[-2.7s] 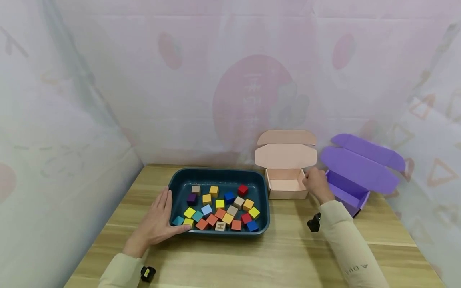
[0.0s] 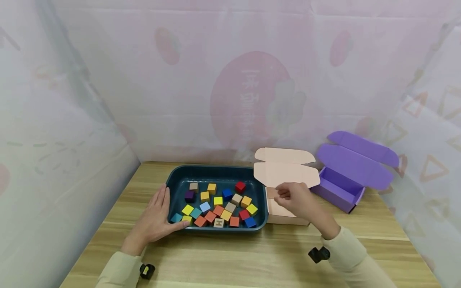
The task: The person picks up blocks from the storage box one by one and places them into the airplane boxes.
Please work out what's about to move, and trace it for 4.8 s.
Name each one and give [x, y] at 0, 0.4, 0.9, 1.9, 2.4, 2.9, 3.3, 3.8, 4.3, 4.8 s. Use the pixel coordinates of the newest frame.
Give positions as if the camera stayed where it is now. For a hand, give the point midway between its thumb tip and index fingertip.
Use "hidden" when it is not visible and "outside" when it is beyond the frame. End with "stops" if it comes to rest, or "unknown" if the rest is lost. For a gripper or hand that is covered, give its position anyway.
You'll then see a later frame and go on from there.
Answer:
light orange block: [246, 202] [246, 202] [246, 201] [247, 196] [268, 192] [274, 200] [271, 203] [271, 203] [270, 198] [270, 195]
right hand: [269, 194] [248, 199] [239, 202] [240, 197] [263, 193] [268, 202] [266, 206] [268, 204] [266, 199] [265, 197]

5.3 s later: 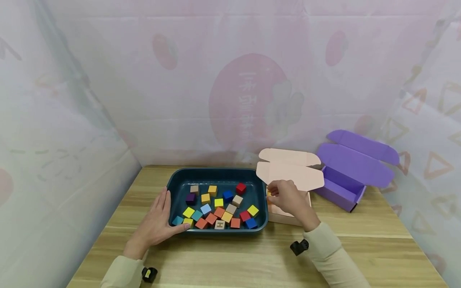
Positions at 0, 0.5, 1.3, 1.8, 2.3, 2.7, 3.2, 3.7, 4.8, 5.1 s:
yellow block: [253, 210] [253, 210] [250, 210] [248, 206] [262, 195] [274, 197] [275, 207] [274, 204] stops
right hand: [261, 195] [247, 202] [244, 209] [242, 209] [258, 196] [270, 198] [270, 207] [272, 207] [264, 196] [252, 200]

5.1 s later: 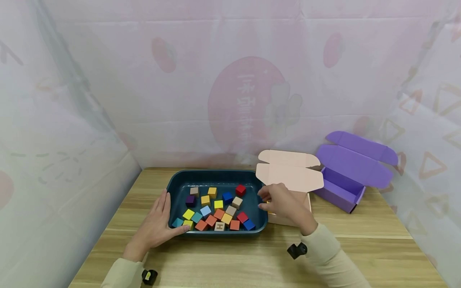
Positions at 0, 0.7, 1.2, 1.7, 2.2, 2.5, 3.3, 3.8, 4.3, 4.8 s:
red block: [243, 218] [242, 217] [241, 216] [242, 213] [252, 203] [262, 198] [273, 205] [271, 206] [271, 209] [270, 212]
right hand: [252, 201] [236, 220] [234, 220] [235, 215] [244, 204] [255, 200] [267, 207] [266, 211] [267, 213] [269, 215]

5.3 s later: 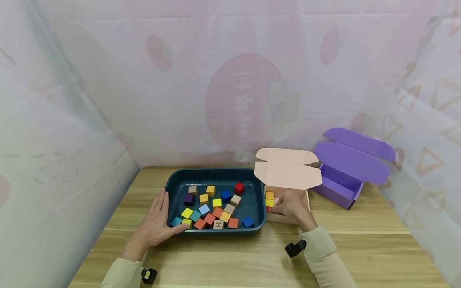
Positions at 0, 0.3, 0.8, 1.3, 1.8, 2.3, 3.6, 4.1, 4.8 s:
blue block: [248, 222] [248, 222] [248, 222] [248, 222] [247, 222] [247, 217] [281, 201] [279, 203] [278, 197]
right hand: [266, 212] [267, 209] [250, 202] [241, 217] [242, 221] [241, 217] [276, 201] [274, 204] [274, 199]

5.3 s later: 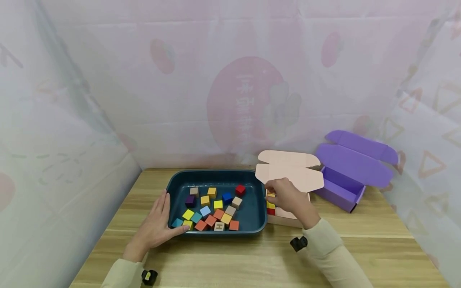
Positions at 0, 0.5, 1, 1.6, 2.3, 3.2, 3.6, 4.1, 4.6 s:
plain wooden block: [237, 202] [237, 202] [237, 202] [238, 201] [251, 194] [280, 204] stops
right hand: [259, 195] [238, 201] [233, 203] [232, 203] [248, 194] [277, 204] [276, 210] [276, 209] [274, 205]

